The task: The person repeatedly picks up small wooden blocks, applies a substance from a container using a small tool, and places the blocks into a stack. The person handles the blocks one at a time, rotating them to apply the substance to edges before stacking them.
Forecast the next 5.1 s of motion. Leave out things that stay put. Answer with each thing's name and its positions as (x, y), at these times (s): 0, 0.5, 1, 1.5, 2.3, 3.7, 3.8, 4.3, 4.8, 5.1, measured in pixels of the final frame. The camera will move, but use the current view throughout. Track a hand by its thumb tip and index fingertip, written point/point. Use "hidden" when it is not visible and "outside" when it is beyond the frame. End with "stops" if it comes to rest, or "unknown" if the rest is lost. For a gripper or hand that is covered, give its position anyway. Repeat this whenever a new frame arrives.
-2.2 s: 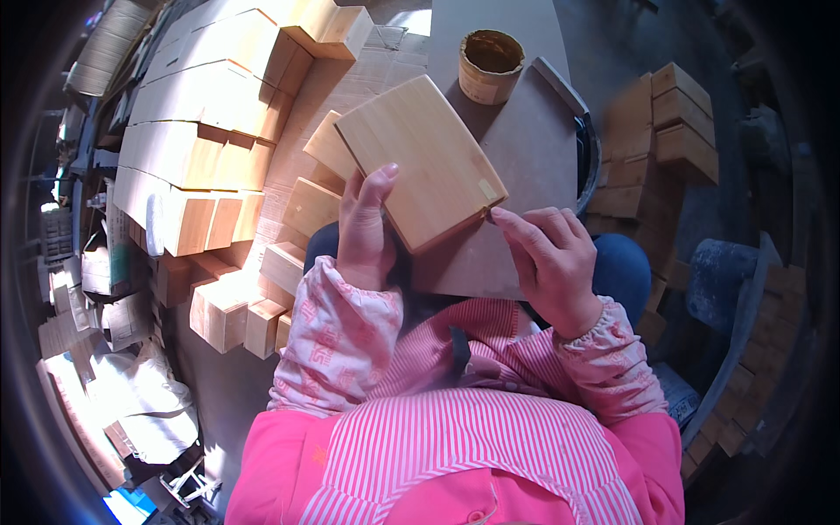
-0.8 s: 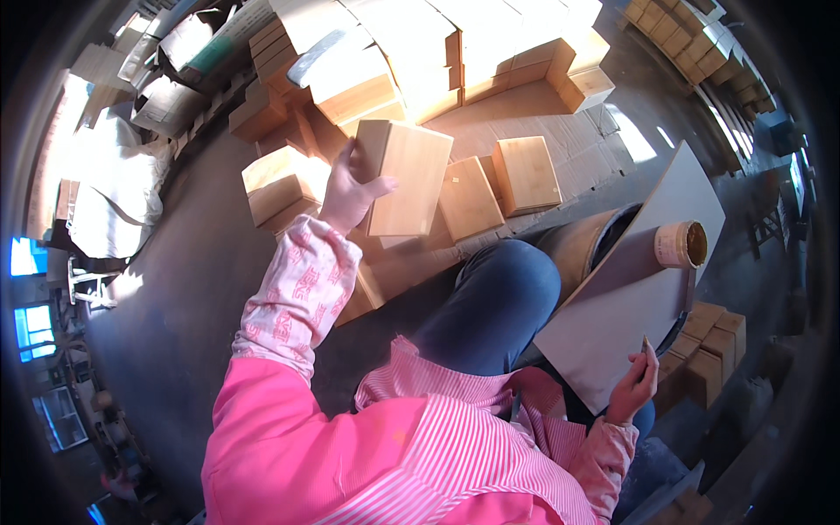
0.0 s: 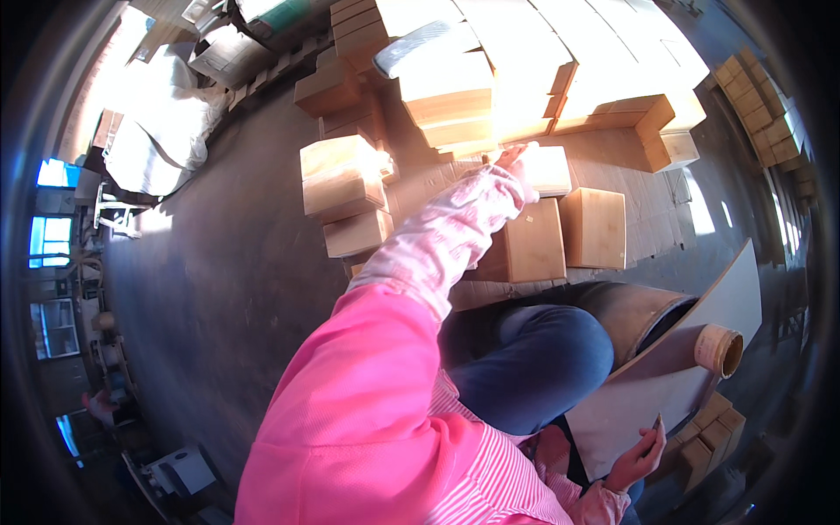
small wooden block: (345, 192) (348, 191) (380, 207) (673, 310) (655, 376) (658, 379) (657, 378) (659, 380) (485, 205) (400, 211)
small putty knife: (656, 425) (659, 418) (663, 436) (664, 422) (669, 403) (667, 390) (666, 390) (681, 392) (662, 463) (663, 455)
left hand: (536, 197)/(533, 157) (350, 215)/(339, 168) (377, 211)/(352, 179) (670, 283)/(653, 264) (662, 347)/(650, 346) (665, 351)/(652, 350) (664, 352)/(651, 349) (664, 354)/(652, 352) (461, 179)/(453, 146) (410, 207)/(364, 175)
right hand: (652, 434)/(659, 421) (655, 430)/(662, 415) (656, 447)/(664, 433) (660, 431)/(667, 421) (663, 415)/(676, 405) (668, 404)/(674, 393) (667, 405)/(671, 394) (679, 409)/(685, 395) (658, 469)/(669, 460) (656, 463)/(667, 453)

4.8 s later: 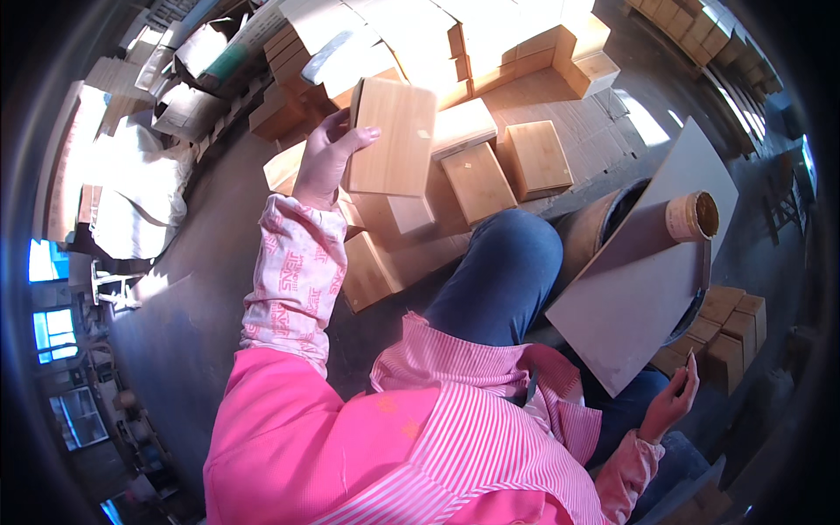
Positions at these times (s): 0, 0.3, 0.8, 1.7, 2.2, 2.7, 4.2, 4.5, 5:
small wooden block: (391, 138) (349, 186) (369, 167) (379, 186) stops
wooden block: (285, 168) (285, 168) (285, 168) (264, 155) (468, 132) (583, 167) (640, 245) stops
small putty knife: (688, 361) (686, 354) (687, 352) (691, 354) (669, 339) (671, 332) (652, 299) stops
left hand: (376, 132)/(371, 117) (361, 185)/(319, 172) (390, 178)/(350, 165) (255, 153)/(245, 163) (446, 113)/(450, 121) (566, 142)/(555, 150) (623, 202)/(605, 193) (623, 203)/(603, 189) (622, 204)/(616, 209)
right hand: (685, 369)/(694, 355) (681, 364)/(689, 350) (683, 365)/(689, 351) (685, 366)/(694, 351) (667, 352)/(673, 336) (666, 341)/(671, 323) (659, 299)/(647, 291) stops

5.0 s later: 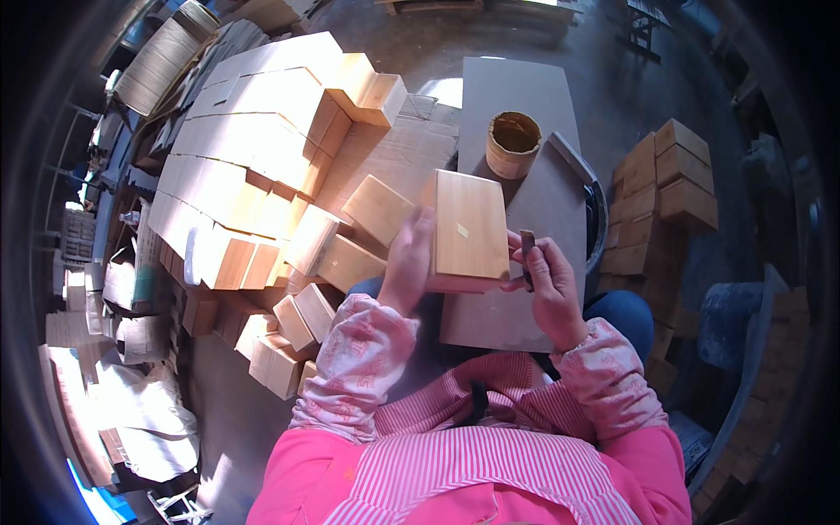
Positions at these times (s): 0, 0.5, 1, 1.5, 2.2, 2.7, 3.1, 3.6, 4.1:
wooden block: (466, 230) (479, 233) (484, 233) (485, 233) (494, 232) (495, 230) (487, 238) stops
small putty knife: (528, 255) (535, 235) (500, 223) (493, 229) (513, 230) (508, 248) (513, 267) (503, 263) (526, 260)
left hand: (426, 209)/(441, 208) (452, 219)/(450, 213) (455, 216)/(460, 217) (462, 220)/(462, 215) (476, 224)/(448, 206) (476, 224)/(450, 207) (470, 228)/(456, 213) (470, 229)/(459, 214) (463, 221)/(472, 226)
right hand: (533, 249)/(518, 255) (528, 245)/(530, 243) (493, 233)/(497, 223) (488, 237)/(489, 228) (500, 244)/(506, 232) (506, 248)/(506, 241) (508, 260)/(503, 251) (505, 256)/(509, 242) (530, 256)/(529, 246)

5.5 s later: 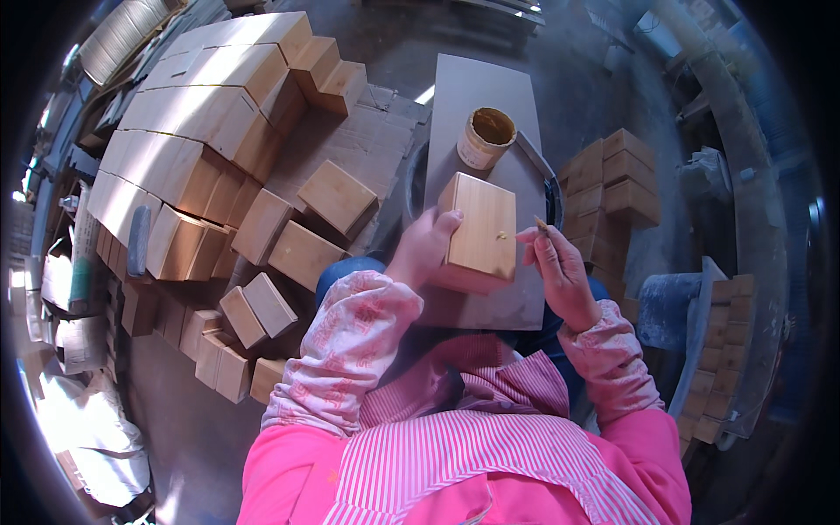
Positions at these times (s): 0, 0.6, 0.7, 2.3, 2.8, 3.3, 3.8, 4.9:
wooden block: (475, 232) (475, 236) (474, 236) (338, 195) (249, 400) (304, 353) (297, 333) (297, 333)
wooden block: (223, 366) (223, 366) (223, 366) (223, 366) (223, 366) (223, 366) (223, 366) (208, 382)
small putty knife: (542, 228) (494, 197) (493, 195) (596, 225) (599, 228) (599, 236) stops
left hand: (452, 210)/(452, 217) (449, 218)/(453, 215) (450, 219)/(453, 214) (313, 217)/(307, 193) (245, 403)/(227, 399) (320, 348)/(277, 344) (259, 357)/(237, 350) (203, 388)/(190, 384)
right hand: (541, 240)/(519, 237) (507, 208)/(495, 190) (504, 207)/(493, 189) (600, 237)/(596, 219) (599, 241)/(598, 226) (601, 249)/(598, 233) (599, 249)/(597, 234) (594, 251)/(591, 236)

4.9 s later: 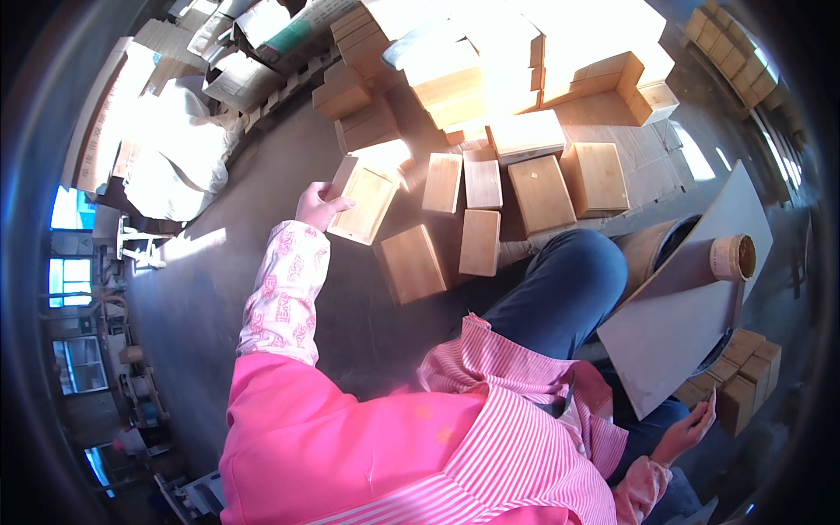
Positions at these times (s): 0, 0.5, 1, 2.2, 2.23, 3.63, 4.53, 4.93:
wooden block: (361, 199) (602, 161) (697, 303) (684, 310) (682, 309) (663, 307) stops
small putty knife: (711, 396) (699, 340) (703, 325) (693, 333) (692, 333) (686, 368) (693, 335) (694, 331)
left hand: (350, 200)/(337, 185) (562, 185)/(570, 165) (658, 305)/(665, 285) (653, 255)/(657, 250) (652, 251)/(654, 243) (674, 268)/(675, 276) stops
right hand: (703, 405)/(711, 393) (689, 349)/(693, 332) (704, 320)/(697, 281) (679, 320)/(685, 299) (678, 319)/(683, 299) (686, 378)/(683, 371) (690, 351)/(699, 333) (692, 347)/(698, 331)

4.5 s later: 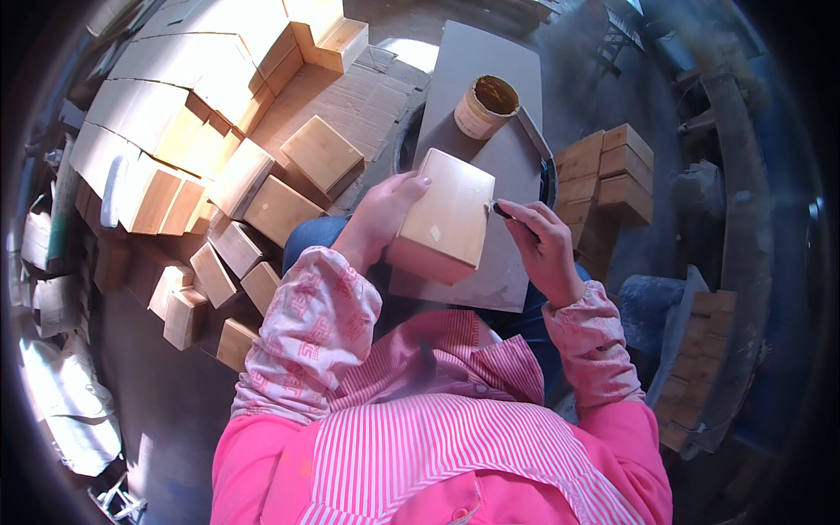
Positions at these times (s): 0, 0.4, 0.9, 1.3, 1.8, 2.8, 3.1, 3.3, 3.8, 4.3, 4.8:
wooden block: (442, 215) (443, 216) (441, 216) (438, 194) (450, 204) (441, 197) (443, 198) (443, 197) (446, 197) stops
small putty knife: (499, 210) (496, 206) (492, 206) (526, 230) (518, 252) (503, 243) (498, 238) (498, 235) (499, 240) (488, 235) (495, 252)
left hand: (423, 177)/(435, 180) (421, 176)/(432, 180) (420, 178)/(430, 182) (413, 169)/(397, 165) (442, 197)/(388, 171) (439, 183)/(387, 163) (441, 182)/(386, 161) (444, 182)/(384, 160) (445, 184)/(385, 163) (449, 188)/(389, 164) (448, 186)/(392, 166)
right hand: (510, 223)/(501, 204) (508, 220)/(499, 203) (510, 218)/(496, 206) (537, 239)/(524, 222) (523, 268)/(516, 249) (505, 255)/(505, 238) (502, 252)/(498, 237) (506, 251)/(499, 235) (504, 257)/(499, 241) (497, 253)/(490, 236) (498, 266)/(494, 250)

